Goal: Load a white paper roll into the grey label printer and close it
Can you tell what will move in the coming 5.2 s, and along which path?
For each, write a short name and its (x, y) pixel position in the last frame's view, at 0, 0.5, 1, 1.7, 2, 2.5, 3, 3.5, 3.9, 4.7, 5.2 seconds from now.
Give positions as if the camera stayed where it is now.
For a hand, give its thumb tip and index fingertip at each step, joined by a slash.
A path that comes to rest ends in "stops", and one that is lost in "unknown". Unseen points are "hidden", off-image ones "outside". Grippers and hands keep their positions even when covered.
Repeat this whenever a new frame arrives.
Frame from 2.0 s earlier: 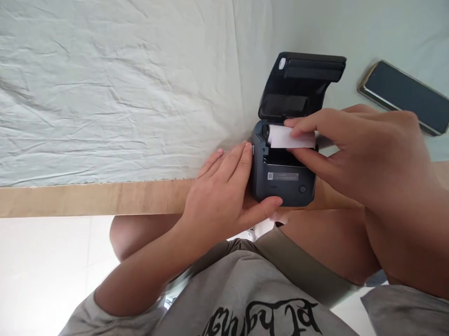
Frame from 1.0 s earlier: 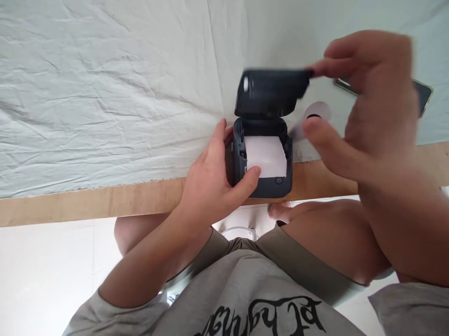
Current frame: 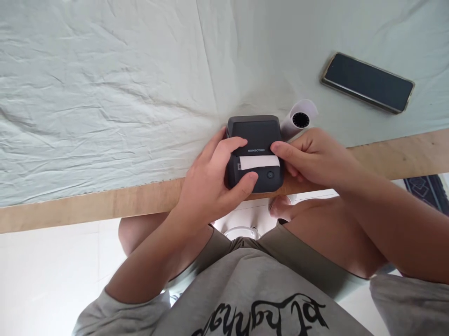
white paper roll with narrow core: hidden hidden hidden hidden hidden (258, 143) (257, 140) (378, 71) (336, 106) stops
white paper roll with wide black core: (297, 121) (297, 121) (297, 121) (297, 121) (297, 121) (297, 121) (297, 121) (297, 121) (297, 121) (290, 126) (290, 129)
left hand: (252, 172)/(244, 141) (254, 196)/(233, 139) (253, 192)/(234, 141) (250, 192)/(231, 141) (244, 182)/(226, 140) (246, 181)/(229, 142) (245, 185)/(228, 143) (243, 182)/(230, 143) stops
right hand: (255, 148)/(294, 174) (288, 162)/(286, 167) (283, 160)/(287, 162) (286, 157)/(289, 159) (277, 154)/(284, 141) (261, 131)/(268, 133) (255, 143)/(260, 133) (327, 80)/(342, 86) (305, 124)/(321, 106) (288, 139)/(284, 120) (283, 146)/(274, 127)

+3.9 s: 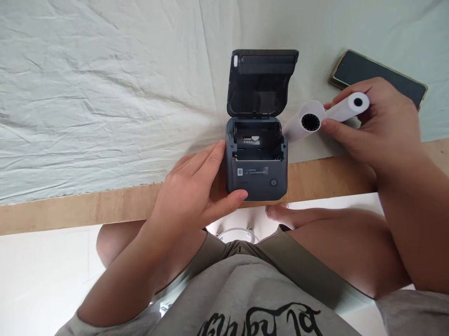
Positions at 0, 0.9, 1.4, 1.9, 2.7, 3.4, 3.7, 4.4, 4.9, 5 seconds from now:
white paper roll with wide black core: (303, 123) (298, 128) (297, 132) (295, 127) (311, 107) (255, 141) (260, 151) hidden hidden hidden
left hand: (245, 187)/(232, 143) (245, 186)/(231, 142) (245, 187)/(231, 143) (246, 188)/(230, 142) (242, 188)/(227, 143) (241, 180)/(225, 139) (246, 160)/(232, 124) (241, 171)/(237, 114) (248, 174)/(246, 143) (249, 179)/(242, 132)
right hand: (311, 126)/(329, 108) (294, 142)/(290, 121) (288, 149)/(278, 129) (288, 143)/(281, 115) (283, 138)/(288, 68) (264, 144)/(263, 153) (274, 166)/(268, 166) (267, 139)/(259, 115) (261, 149)/(246, 128) (265, 141)/(249, 122)

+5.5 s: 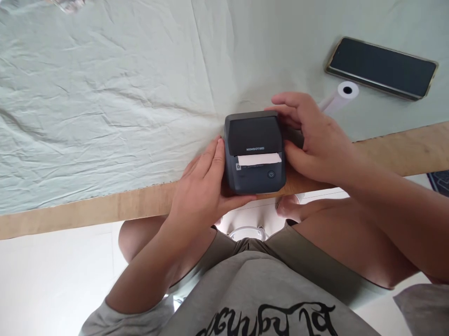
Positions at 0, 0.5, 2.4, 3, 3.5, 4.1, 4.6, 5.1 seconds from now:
white paper roll with narrow core: (340, 99) (340, 99) (340, 99) (340, 99) (303, 122) (267, 123) (245, 129) (250, 148)
left hand: (258, 196)/(231, 138) (252, 195)/(230, 137) (251, 188)/(226, 140) (247, 186)/(224, 139) (248, 188)/(225, 138) (253, 190)/(228, 139) (253, 193)/(228, 141) (241, 163)/(231, 124)
right hand: (279, 146)/(262, 105) (280, 135)/(264, 102) unknown

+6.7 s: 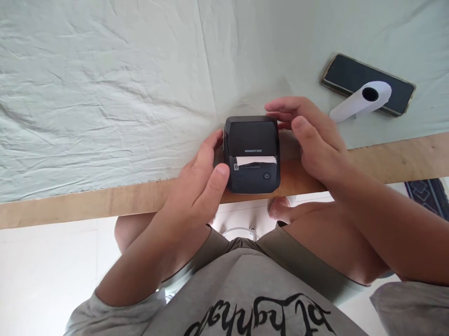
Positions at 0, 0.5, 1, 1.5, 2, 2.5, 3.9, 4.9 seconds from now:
white paper roll with narrow core: hidden hidden hidden (254, 141) (255, 145) (272, 134) (295, 117) (295, 117)
white paper roll with wide black core: (359, 102) (359, 102) (359, 102) (359, 102) (359, 102) hidden (358, 103) (313, 97)
left hand: (223, 159)/(228, 127) (256, 194)/(231, 134) (255, 194)/(232, 136) (249, 189)/(224, 138) (251, 194)/(225, 142) (251, 195)/(223, 142) (248, 191)/(224, 142) (247, 190)/(225, 141)
right hand: (286, 118)/(261, 111) (277, 145)/(258, 116) (275, 144)/(263, 109) (276, 104)/(268, 111) (258, 139)/(255, 133) (277, 137)/(261, 96) (325, 117)/(341, 87) (283, 125)/(285, 99)

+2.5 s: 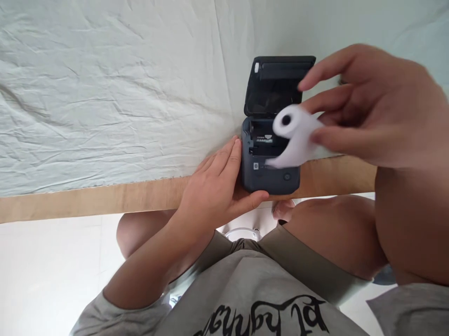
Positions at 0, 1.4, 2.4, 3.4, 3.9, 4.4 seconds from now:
white paper roll with narrow core: (297, 133) (319, 116) stops
white paper roll with wide black core: hidden (379, 105) (347, 96) (271, 147) (274, 150) hidden
left hand: (270, 195)/(238, 140) (265, 191)/(239, 141) (264, 190)/(241, 139) (259, 178)/(246, 136) (264, 167)/(244, 117) (265, 169)/(256, 121)
right hand: (303, 136)/(286, 93) (343, 119)/(361, 87) (312, 123)/(312, 97) (280, 158)/(281, 162) (295, 127)/(308, 66) (334, 114)/(345, 164)

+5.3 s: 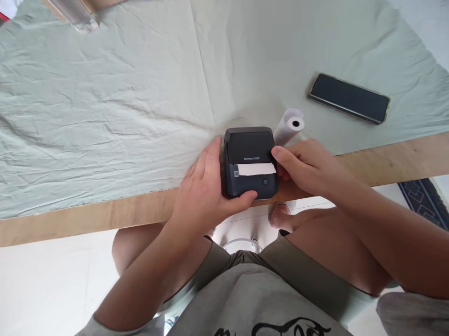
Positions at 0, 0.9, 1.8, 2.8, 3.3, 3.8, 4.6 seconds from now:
white paper roll with wide black core: hidden hidden hidden (252, 157) (255, 153) (342, 104) (318, 122)
left hand: (253, 193)/(227, 140) (250, 201)/(233, 145) (257, 202)/(229, 148) (253, 199)/(226, 150) (253, 199)/(229, 150) (250, 198)/(226, 153) (248, 197)/(228, 151)
right hand: (260, 149)/(289, 173) (275, 160)/(280, 161) (256, 165)/(278, 157) (263, 136)/(276, 135) (254, 161)/(258, 145) (304, 113)/(328, 115) (285, 143)/(297, 107)

